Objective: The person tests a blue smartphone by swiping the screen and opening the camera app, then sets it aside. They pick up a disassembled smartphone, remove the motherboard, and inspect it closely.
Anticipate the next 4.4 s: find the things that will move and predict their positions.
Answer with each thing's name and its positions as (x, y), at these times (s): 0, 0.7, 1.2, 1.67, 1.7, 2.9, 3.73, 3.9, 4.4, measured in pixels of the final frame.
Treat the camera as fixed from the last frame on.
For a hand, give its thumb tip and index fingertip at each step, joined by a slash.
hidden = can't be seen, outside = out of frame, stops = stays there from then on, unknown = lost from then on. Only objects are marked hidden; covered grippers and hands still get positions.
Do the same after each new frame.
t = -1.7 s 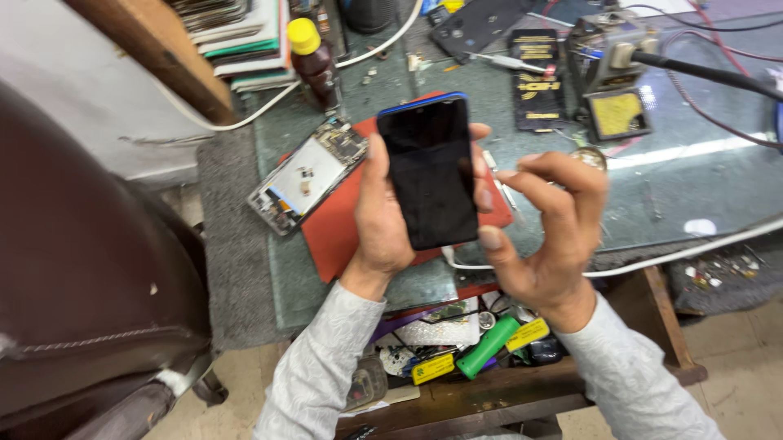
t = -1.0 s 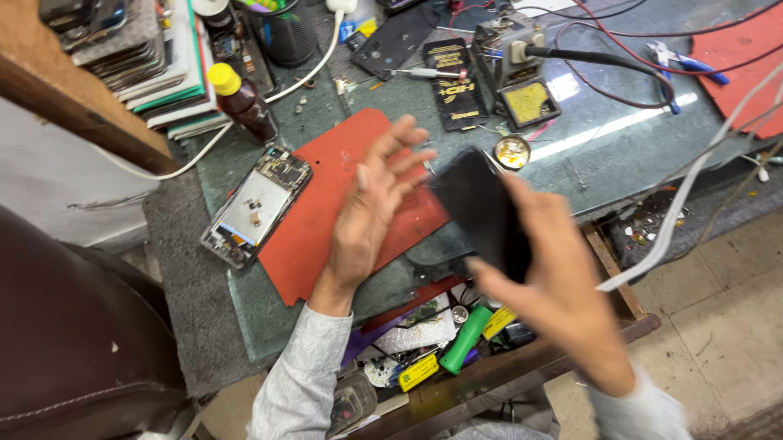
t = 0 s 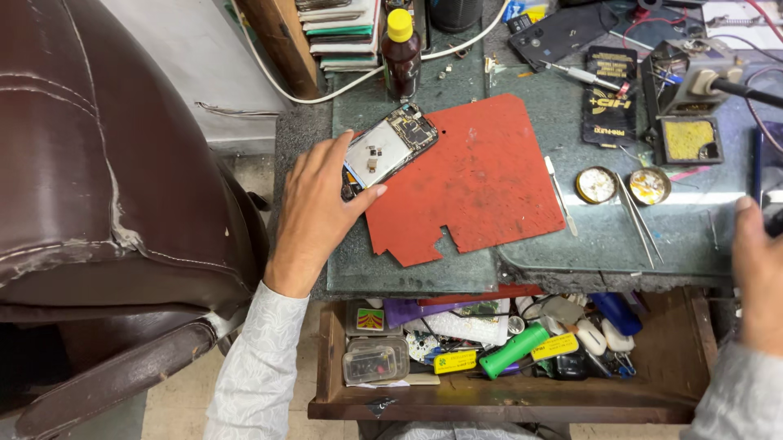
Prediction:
blue smartphone: (766, 171) (731, 174) stops
disassembled smartphone: (382, 152) (418, 184) (420, 194) (422, 194) (422, 194) (418, 199) stops
phone motherboard: (414, 127) (414, 127) (414, 127) (414, 127) (414, 127) (444, 154) (511, 218) (500, 221) (484, 215)
left hand: (380, 192)/(346, 130) (416, 227)/(373, 157) (418, 240)/(375, 168) (419, 239)/(378, 171) (419, 239)/(378, 171) (424, 236)/(374, 178) (511, 261)/(495, 174) (497, 254)/(499, 193) (492, 255)/(503, 209)
right hand: (740, 215)/(749, 219) (623, 192)/(632, 178) (527, 196)/(529, 179) (523, 198)/(526, 184) (523, 199)/(525, 185) (444, 194)/(467, 159) (537, 238)/(488, 216) (537, 245)/(484, 220) (545, 248)/(488, 220)

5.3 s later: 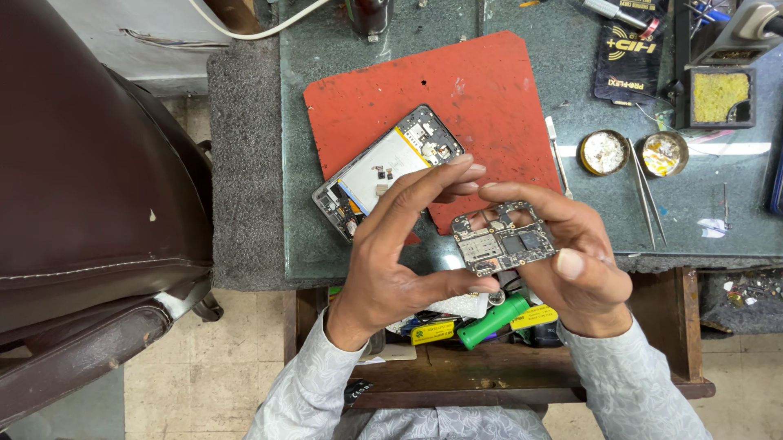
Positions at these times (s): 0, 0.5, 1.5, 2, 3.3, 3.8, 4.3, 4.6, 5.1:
phone motherboard: (503, 240) (503, 253) (503, 255) (506, 242) (506, 247) (506, 249) (501, 244) stops
left hand: (498, 290)/(460, 168) (501, 304)/(473, 215) (503, 307)/(475, 220) (487, 280)/(469, 198) (493, 279)/(482, 210) (498, 285)/(485, 216) (492, 277)/(475, 203) (492, 280)/(471, 201) (490, 286)/(466, 201)
right hand: (569, 262)/(492, 191) (574, 274)/(490, 211) (572, 273)/(490, 213) (558, 282)/(506, 195) (547, 282)/(521, 201) (545, 273)/(510, 206) (544, 272)/(508, 203) (547, 279)/(501, 200) (544, 281)/(503, 203)

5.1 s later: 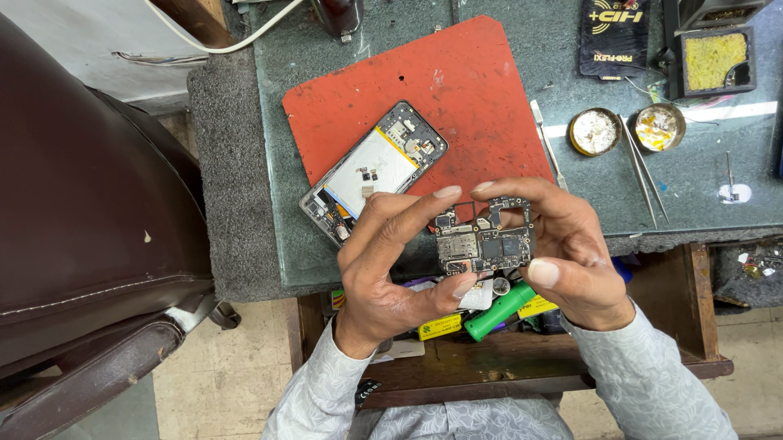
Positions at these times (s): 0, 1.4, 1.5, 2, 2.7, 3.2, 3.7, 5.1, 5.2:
phone motherboard: (483, 237) (478, 236) (479, 236) (482, 229) (489, 226) (486, 223) (485, 218) (500, 155) (500, 153)
left hand: (478, 280)/(447, 196) (474, 282)/(440, 200) (475, 284)/(439, 199) (479, 271)/(445, 192) (479, 266)/(457, 196) (479, 266)/(451, 189) (479, 264)/(450, 185) (380, 223)/(325, 157) (380, 223)/(327, 158)
right hand: (535, 270)/(491, 192) (540, 262)/(479, 193) (541, 261)/(478, 194) (531, 263)/(486, 181) (518, 243)/(498, 186) (551, 212)/(489, 179) (547, 209)/(490, 175) (526, 155)/(529, 126) (525, 151)/(530, 126)

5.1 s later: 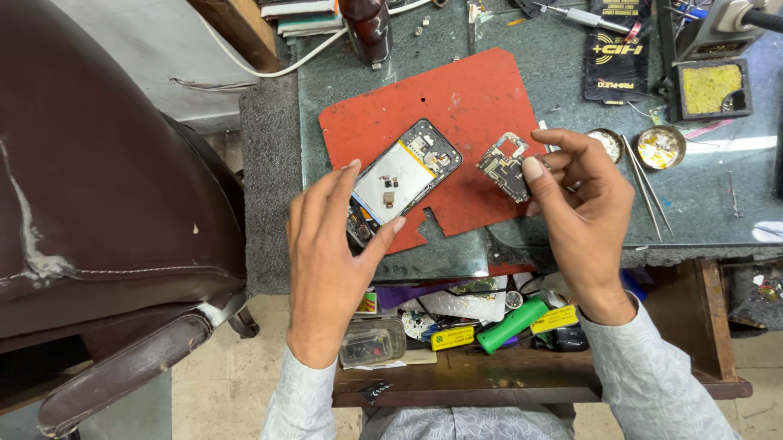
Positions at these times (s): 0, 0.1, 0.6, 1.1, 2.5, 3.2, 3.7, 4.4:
phone motherboard: (508, 167) (509, 166) (491, 185) (485, 181) (477, 165) (463, 185) (480, 196) (494, 231)
large square camera module: (389, 198) (389, 198) (390, 199) (462, 230) (559, 147) (516, 181) (523, 187) (515, 191)
left hand: (398, 225)/(353, 164) (398, 226)/(354, 165) (402, 203)/(384, 175) (459, 224)/(451, 186) (476, 176)/(466, 150) (453, 194)/(453, 160) (458, 218)/(478, 199) (486, 214)/(485, 191)
right hand: (531, 168)/(534, 142) (530, 164)/(535, 142) (522, 169)/(509, 161) (486, 230)/(477, 206) (564, 164)/(576, 145) (522, 197)/(532, 174) (533, 197)/(536, 179) (520, 204)/(530, 182)

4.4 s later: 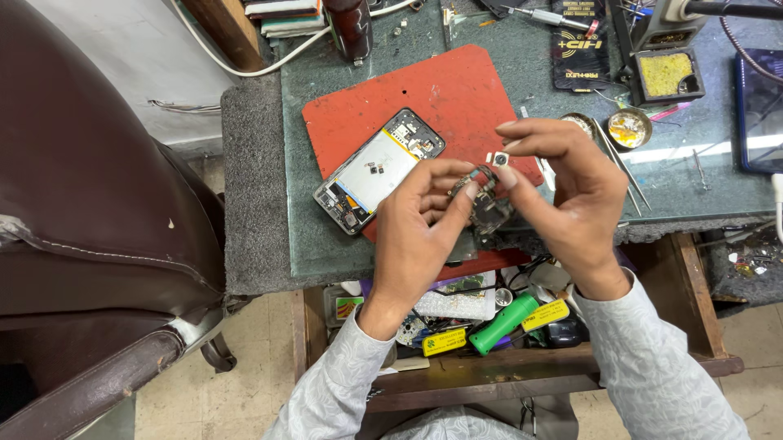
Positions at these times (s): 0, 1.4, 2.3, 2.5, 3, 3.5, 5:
phone motherboard: (482, 203) (485, 181) stops
large square camera module: (499, 159) (475, 176) stops
left hand: (473, 187)/(470, 166) (460, 179)/(475, 158) stops
right hand: (505, 172)/(514, 147) (481, 183)/(488, 163) (477, 186)/(482, 166) (484, 184)/(489, 164) (480, 185)/(483, 166) (484, 187)/(487, 168) (483, 184)/(488, 162)

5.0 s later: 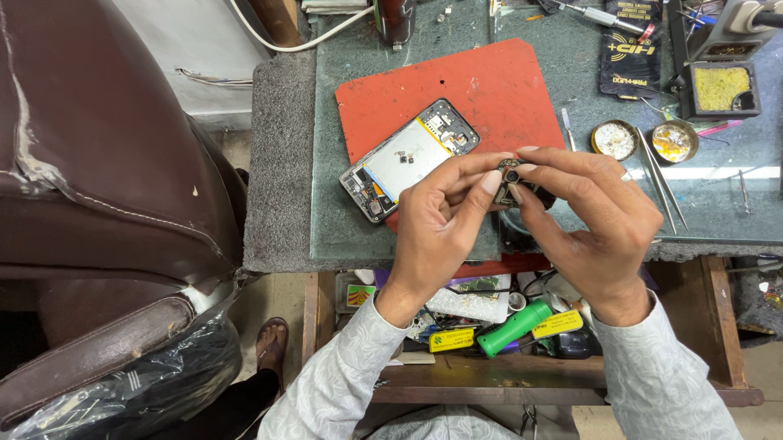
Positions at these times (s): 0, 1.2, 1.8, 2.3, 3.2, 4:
phone motherboard: (516, 183) (518, 185) (525, 184) (527, 184) (528, 181) (348, 96)
large square camera module: (510, 176) (512, 177) (510, 176) (515, 175) (517, 175) (343, 75)
left hand: (493, 178)/(509, 155) (497, 181)/(501, 168) (491, 182)/(493, 172) (498, 180)/(502, 166) (527, 198)/(524, 184) (346, 113)/(356, 102)
right hand: (519, 187)/(530, 165) (518, 187)/(528, 170) (517, 194)/(535, 156) (530, 188)/(539, 163) (561, 163)/(555, 153) (411, 158)/(416, 144)

